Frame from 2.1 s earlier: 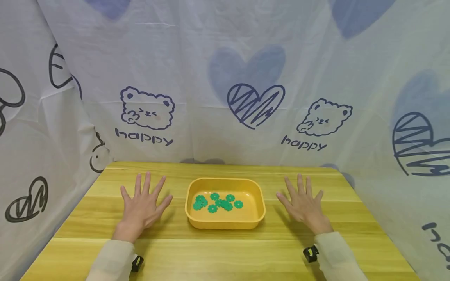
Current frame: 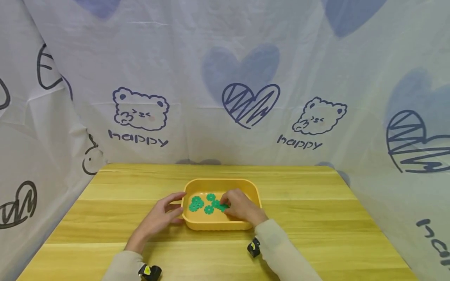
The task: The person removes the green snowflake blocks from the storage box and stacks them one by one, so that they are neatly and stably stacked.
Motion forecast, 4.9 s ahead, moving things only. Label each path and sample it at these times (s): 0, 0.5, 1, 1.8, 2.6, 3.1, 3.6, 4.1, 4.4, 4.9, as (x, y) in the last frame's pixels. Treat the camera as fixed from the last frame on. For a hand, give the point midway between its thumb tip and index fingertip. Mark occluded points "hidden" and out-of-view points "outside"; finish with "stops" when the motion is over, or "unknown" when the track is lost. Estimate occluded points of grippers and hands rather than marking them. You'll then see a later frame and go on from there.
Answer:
green snowflake block: (224, 208) (228, 204) (236, 200) (264, 195) (279, 207) (278, 210) stops
right hand: (220, 205) (223, 202) (232, 197) (259, 194) (273, 205) (272, 208) (272, 209) (271, 207) (262, 195) (235, 198)

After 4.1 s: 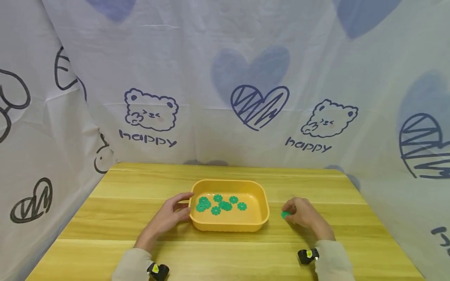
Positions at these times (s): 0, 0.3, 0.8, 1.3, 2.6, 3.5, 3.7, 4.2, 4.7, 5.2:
green snowflake block: (242, 206) (242, 206) (242, 206) (241, 207) (242, 203) (267, 200) (272, 200) (281, 204) (286, 210) (286, 213)
right hand: (278, 210) (269, 198) (242, 199) (239, 203) (239, 200) (262, 197) (267, 198) (276, 202) (280, 207) (281, 211)

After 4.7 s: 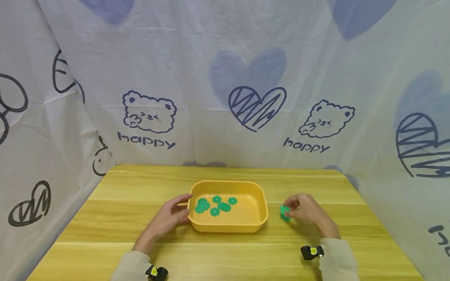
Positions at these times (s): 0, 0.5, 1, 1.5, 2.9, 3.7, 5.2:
right hand: (279, 207) (280, 211) (280, 212) (279, 212) (277, 207) (239, 198) (225, 206)

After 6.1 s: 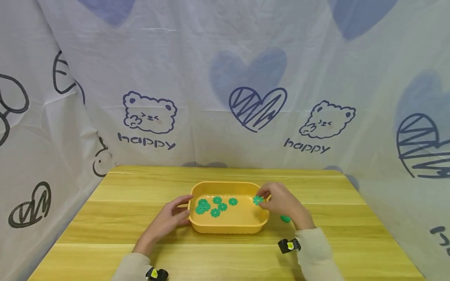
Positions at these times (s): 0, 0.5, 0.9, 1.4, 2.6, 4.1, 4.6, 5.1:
green snowflake block: (258, 201) (275, 204) (281, 206) (284, 211) (285, 215) stops
right hand: (255, 198) (271, 202) (277, 205) (280, 208) (280, 212) (281, 213) (281, 209) (265, 195)

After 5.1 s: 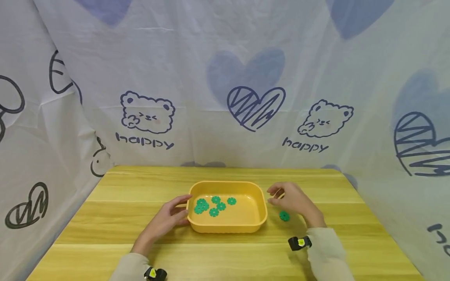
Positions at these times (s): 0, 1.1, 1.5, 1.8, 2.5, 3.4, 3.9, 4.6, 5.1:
green snowflake block: (231, 201) (231, 201) (231, 204) (232, 205) (235, 208) (238, 206) (248, 200) (270, 199) (281, 205)
right hand: (264, 195) (229, 200) (229, 201) (229, 203) (232, 205) (234, 203) (245, 198) (267, 198) (277, 205)

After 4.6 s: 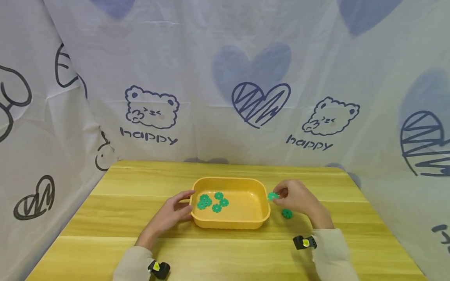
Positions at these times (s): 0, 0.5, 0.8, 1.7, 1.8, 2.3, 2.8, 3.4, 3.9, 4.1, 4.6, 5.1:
green snowflake block: (273, 196) (284, 202) (286, 205) (287, 210) stops
right hand: (269, 195) (280, 202) (281, 204) (282, 209) (282, 209) (282, 209) (282, 209) (282, 209) (280, 205) (272, 197) (240, 195) (223, 203)

